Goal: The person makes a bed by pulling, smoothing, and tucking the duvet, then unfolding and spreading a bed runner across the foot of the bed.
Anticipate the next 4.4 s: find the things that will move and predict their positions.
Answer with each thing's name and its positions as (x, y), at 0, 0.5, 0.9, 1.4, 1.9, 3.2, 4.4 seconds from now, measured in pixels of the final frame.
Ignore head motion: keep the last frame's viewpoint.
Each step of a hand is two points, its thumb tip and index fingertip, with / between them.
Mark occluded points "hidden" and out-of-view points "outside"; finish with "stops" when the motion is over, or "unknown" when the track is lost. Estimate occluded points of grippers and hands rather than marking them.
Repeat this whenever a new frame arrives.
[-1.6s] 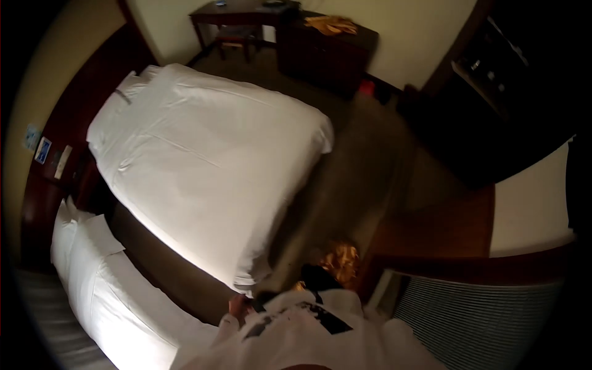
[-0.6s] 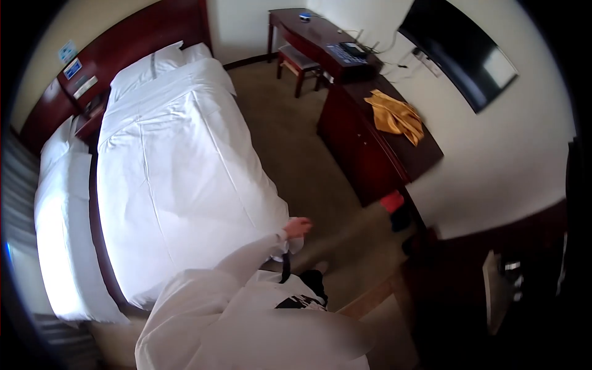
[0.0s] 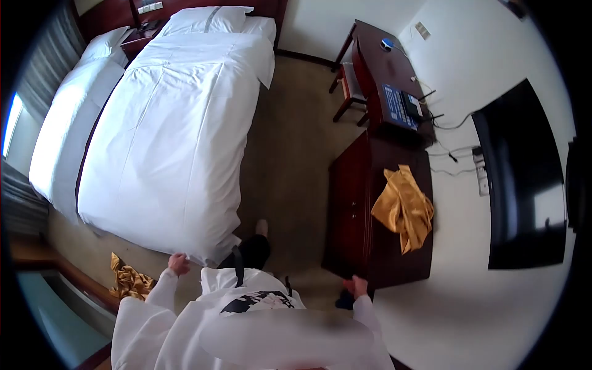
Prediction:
white duvet: (174, 134) (174, 134) (174, 134) (174, 134) (174, 134) (184, 140) (187, 150)
left hand: (189, 269)/(187, 261) (225, 186)/(226, 184) (243, 133)/(244, 141) (220, 130)/(228, 145) (222, 140)/(224, 145) (217, 127)/(212, 125) (235, 187)/(235, 189)
right hand: (350, 277)/(348, 281) (323, 193)/(323, 198) (336, 123)/(338, 125) (257, 80)/(249, 74) (227, 103)/(224, 104) (224, 102)/(220, 102) (233, 108)/(231, 108)

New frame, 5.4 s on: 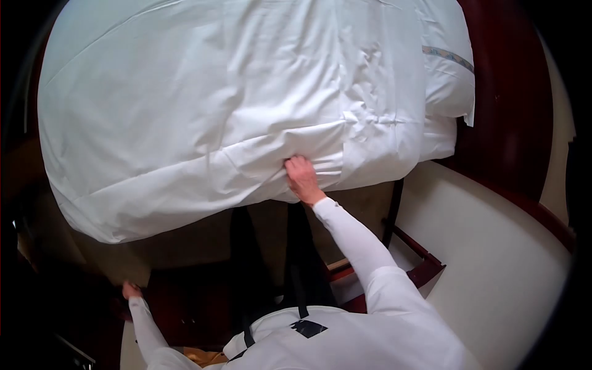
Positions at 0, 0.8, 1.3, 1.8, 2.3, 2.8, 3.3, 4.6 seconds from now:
white duvet: (240, 92) (318, 60) (338, 86) (335, 99) (326, 98) (333, 101) (307, 96) (299, 104)
left hand: (127, 275)/(128, 278) (377, 156)/(366, 151) (368, 191)/(361, 186) (359, 227)/(354, 225) (359, 227)/(354, 226) (353, 218)/(347, 216) (315, 194)/(301, 197) (296, 171)/(299, 163)
right hand: (292, 174)/(290, 167) (413, 162)/(411, 161) (411, 186)/(405, 183) (413, 207)/(410, 203) (401, 206)/(395, 205) (409, 197)/(407, 200) (415, 191)/(410, 191) (421, 197)/(416, 196)

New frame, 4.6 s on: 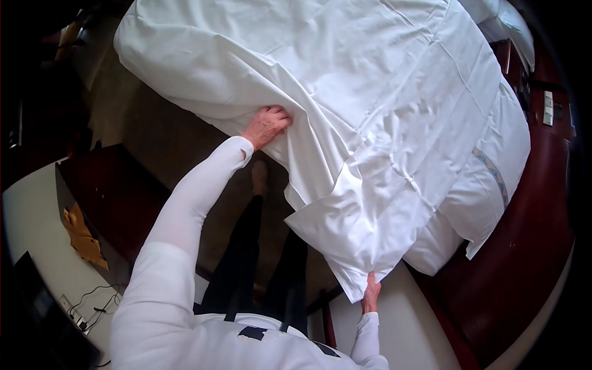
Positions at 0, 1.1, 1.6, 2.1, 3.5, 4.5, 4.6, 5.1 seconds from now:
white duvet: (328, 79) (305, 62) (308, 62) (300, 70) (327, 104) (337, 109) stops
left hand: (280, 127)/(288, 122) (221, 67)/(217, 76) (237, 35)/(236, 35) (202, 94)/(212, 86) (308, 187)/(305, 191) (305, 180)/(296, 180) (305, 182)/(295, 181) (336, 160)/(333, 157)

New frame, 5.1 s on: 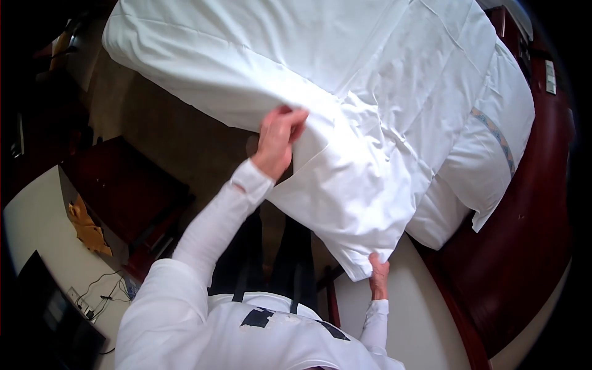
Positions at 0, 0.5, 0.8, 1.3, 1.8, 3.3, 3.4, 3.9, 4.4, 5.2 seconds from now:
white duvet: (310, 69) (308, 67) (311, 68) (306, 78) (320, 58) (219, 13) (212, 14) (187, 11) (154, 26) (167, 14)
left hand: (304, 111)/(302, 109) (301, 133)/(307, 128) (290, 154)/(294, 152) (257, 206)/(258, 204) (301, 180)/(301, 168) (154, 85)/(165, 97) (148, 77)/(159, 90) (135, 68)/(149, 69) unknown
right hand: (373, 253)/(373, 247) (377, 245)/(377, 239) (369, 253)/(369, 247) (373, 257)/(372, 253) (369, 254)/(368, 250) (312, 249)/(315, 253) (292, 240)/(296, 245) (232, 160)/(234, 165) (135, 70)/(138, 55) (149, 46)/(153, 41)

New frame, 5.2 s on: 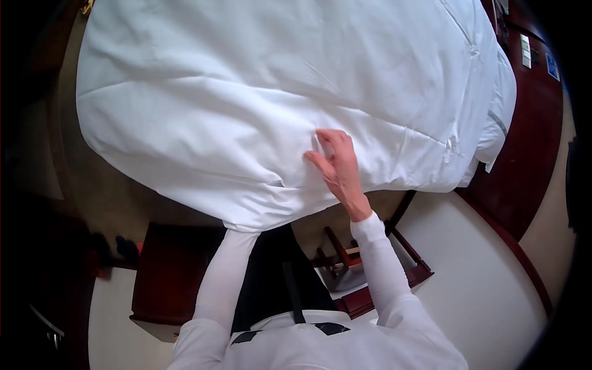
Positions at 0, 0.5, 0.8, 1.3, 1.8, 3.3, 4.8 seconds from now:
white duvet: (296, 79) (291, 85) (280, 92) (277, 95) (283, 89) (244, 80) (213, 96)
right hand: (308, 151)/(316, 143) (328, 148)/(332, 147) (329, 148)/(334, 147) (378, 109)/(382, 109) (295, 146)/(308, 130) (218, 142)/(219, 140) (193, 224)/(180, 211)

